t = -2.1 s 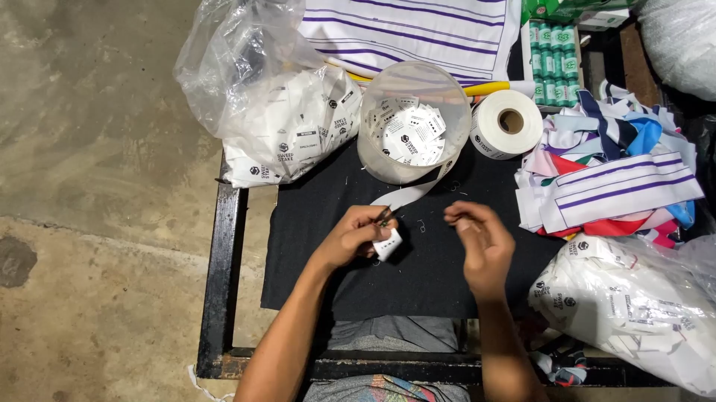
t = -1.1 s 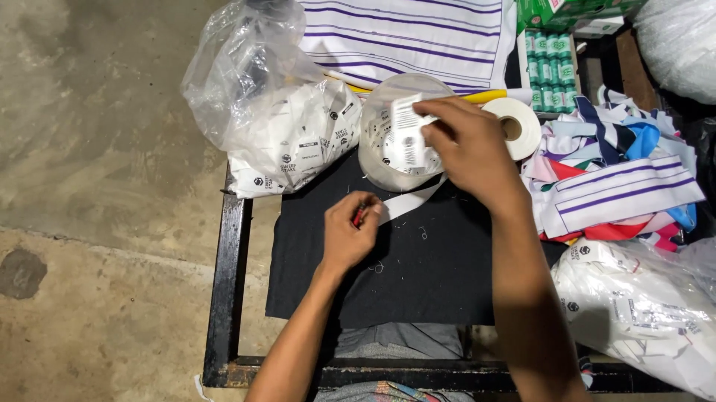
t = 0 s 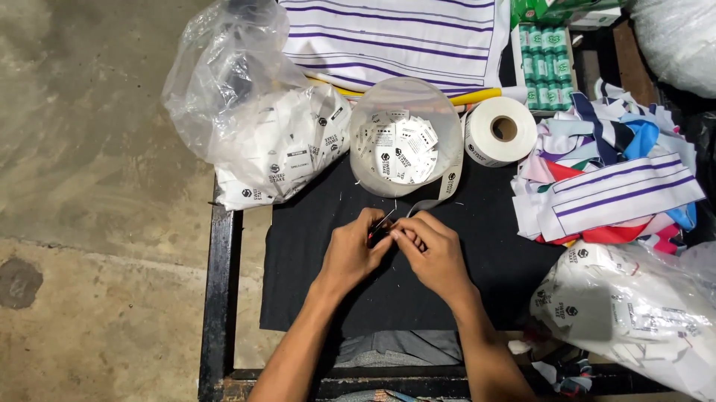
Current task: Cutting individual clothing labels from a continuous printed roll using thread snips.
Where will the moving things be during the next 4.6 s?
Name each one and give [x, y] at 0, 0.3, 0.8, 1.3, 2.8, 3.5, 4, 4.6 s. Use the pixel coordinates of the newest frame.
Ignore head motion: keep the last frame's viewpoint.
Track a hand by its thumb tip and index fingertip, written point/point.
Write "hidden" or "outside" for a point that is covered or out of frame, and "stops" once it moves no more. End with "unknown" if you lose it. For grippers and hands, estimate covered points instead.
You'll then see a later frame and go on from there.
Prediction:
red and green thread snips: [378, 227] [369, 228] [373, 233] [376, 235] [374, 225] [393, 243] [369, 227] [372, 234]
white label roll: [499, 132] [499, 132] [499, 132] [499, 132] [487, 151] [497, 141] stops
printed label strip: [425, 204] [420, 206] [403, 205] [402, 208] [407, 233] [425, 241] [409, 239] [414, 236]
left hand: [392, 237]/[385, 222] [384, 239]/[380, 226] [372, 241]/[380, 226] [373, 243]/[382, 232] [398, 233]/[382, 234] [413, 262]/[399, 260] [399, 222]/[380, 237] [380, 214]/[390, 236]
right hand: [395, 229]/[393, 228] [444, 205]/[441, 207] [569, 198]/[574, 201] [617, 217]/[614, 214] [404, 282]/[396, 284] [479, 199]/[487, 181] [415, 244]/[408, 236] [421, 230]/[417, 227]

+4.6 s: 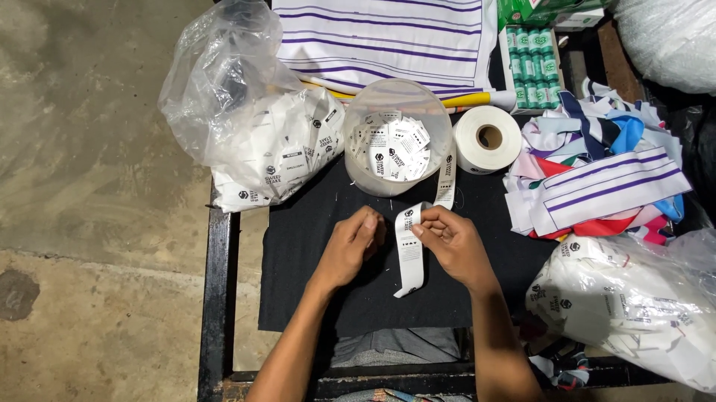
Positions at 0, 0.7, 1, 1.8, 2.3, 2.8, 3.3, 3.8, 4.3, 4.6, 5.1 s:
red and green thread snips: [368, 233] [372, 240] [378, 237] [440, 243] [412, 238] [404, 235] stops
printed label strip: [409, 234] [396, 229] [396, 230] [386, 230] [388, 228] [389, 229] [389, 229] [391, 229] [391, 229] [394, 231] [398, 228]
left hand: [375, 213]/[385, 235] [361, 203]/[385, 227] [360, 206]/[389, 219] [391, 236]/[393, 205] [395, 244]/[400, 208] [395, 244]/[400, 209] [394, 244]/[401, 209] [394, 245]/[400, 209] [397, 246]/[403, 210] [398, 248]/[405, 212] [402, 252]/[408, 215]
right hand: [416, 229]/[412, 226] [409, 227]/[394, 226] [379, 248]/[379, 229] [424, 251]/[434, 243] [418, 241]/[406, 232] [411, 237]/[398, 231] [412, 235]/[398, 230] [411, 236]/[397, 229] [410, 236]/[396, 229] [407, 236]/[394, 229] [406, 238]/[395, 239]

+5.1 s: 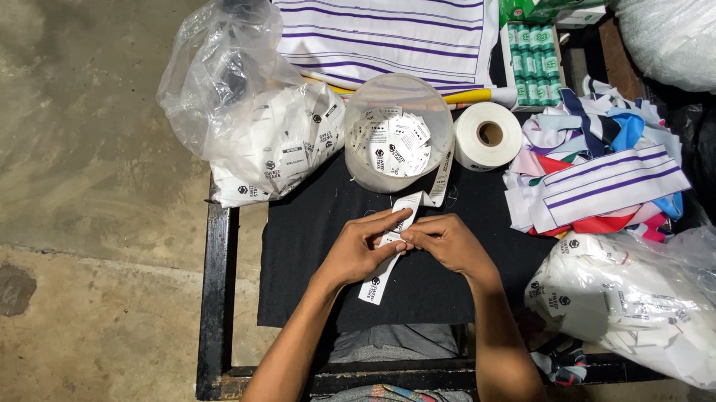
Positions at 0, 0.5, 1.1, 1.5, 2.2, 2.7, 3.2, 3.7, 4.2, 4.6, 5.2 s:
red and green thread snips: [403, 236] [422, 225] [446, 211] [449, 205] [442, 209] [446, 212] [453, 215] [461, 219] [418, 242] [414, 245] [411, 248]
white label roll: [487, 136] [487, 136] [487, 136] [487, 136] [487, 136] [487, 136] [494, 153] [487, 152] stops
printed label strip: [397, 224] [414, 201] [419, 207] [429, 205] [419, 227] [422, 227] [422, 230] [424, 218] [397, 215] [401, 218] [403, 221]
cut white clothing label: hidden [375, 270] [374, 293] [393, 216] [396, 152] [390, 143] stops
left hand: [401, 248]/[408, 211] [396, 251]/[402, 198] [402, 277]/[418, 255] [401, 196]/[402, 173] [401, 135]/[421, 139] [423, 162]/[425, 155] [415, 242]/[421, 213] [401, 269]/[410, 249] [394, 257]/[402, 235] [396, 261]/[406, 240] [397, 263]/[408, 242]
right hand: [405, 235]/[394, 235] [434, 222]/[422, 218] [420, 208]/[415, 208] [429, 206]/[431, 194] [425, 211]/[423, 216] [431, 207]/[427, 218] [411, 264]/[401, 271] [457, 224]/[425, 225] [423, 247]/[405, 242] [417, 252]/[402, 248] [411, 252]/[393, 247]

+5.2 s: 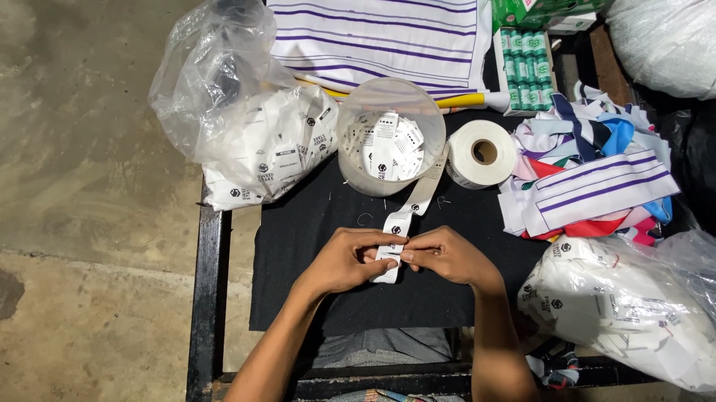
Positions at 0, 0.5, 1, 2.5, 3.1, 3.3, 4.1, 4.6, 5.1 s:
red and green thread snips: [405, 250] [404, 250] [403, 251] [400, 247] [401, 249] [401, 248] [409, 237] [412, 228] [404, 229]
printed label strip: [397, 223] [398, 224] [397, 223] [396, 223] [397, 223] [397, 223] [412, 209] stops
cut white clothing label: hidden hidden hidden hidden hidden hidden [375, 258] [376, 249] [370, 232]
left hand: [391, 266]/[403, 245] [390, 266]/[403, 244] [391, 265]/[403, 242] [389, 263]/[400, 239] [389, 265]/[402, 240] [389, 266]/[401, 241] [382, 252]/[386, 225] [386, 249]/[386, 204] [377, 225]/[380, 222]
right hand: [406, 255]/[387, 249] [402, 252]/[389, 260] [404, 250]/[388, 253] [398, 249]/[412, 272] [400, 250]/[414, 271] [401, 251]/[412, 272] [390, 251]/[387, 236] [386, 234]/[384, 228] [389, 229]/[381, 214]

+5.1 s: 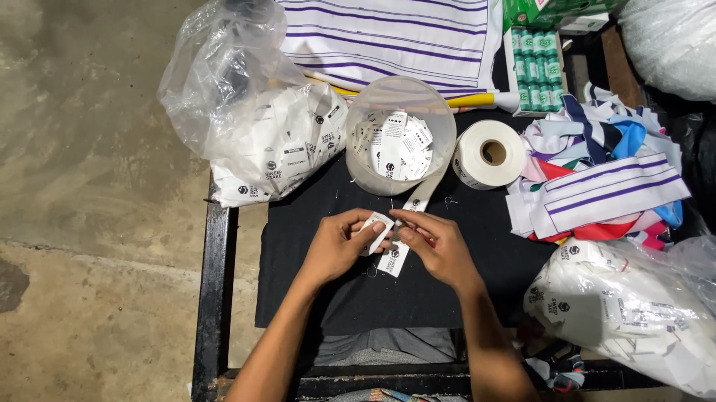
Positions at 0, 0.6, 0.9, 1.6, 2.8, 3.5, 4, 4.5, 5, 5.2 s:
cut white clothing label: [377, 231] [376, 233] [373, 234] [374, 234] [377, 235] [379, 237] [382, 239] [381, 240] stops

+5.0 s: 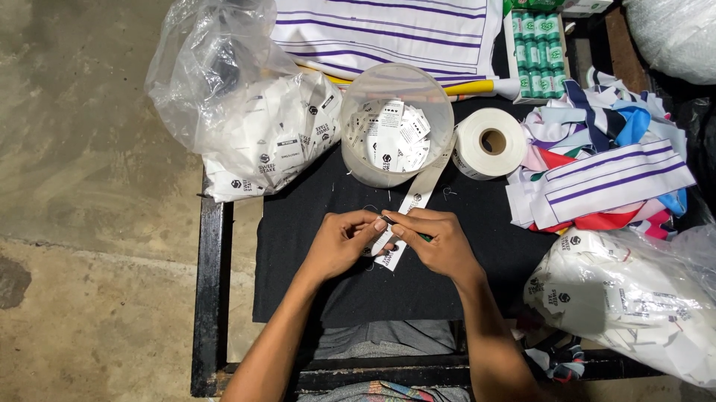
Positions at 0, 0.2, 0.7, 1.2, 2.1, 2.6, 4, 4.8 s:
red and green thread snips: [407, 228] [407, 228] [407, 229] [412, 223] [416, 226] [424, 225] [446, 198] [453, 203]
cut white clothing label: [381, 238] [381, 238] [381, 239] [378, 235] [382, 215] [384, 203] [390, 142] [390, 142]
left hand: [382, 226]/[391, 226] [382, 227]/[391, 226] [387, 228]/[395, 230] [384, 223]/[393, 219] [379, 209]/[379, 196] [380, 191]/[381, 184] [382, 220]/[393, 213] [407, 253]/[415, 246]
right hand: [393, 226]/[381, 212] [393, 227]/[381, 213] [393, 227]/[378, 215] [400, 225]/[390, 201] [384, 223]/[392, 231] [398, 228]/[398, 232] [418, 207]/[425, 207] [427, 201]/[431, 202]

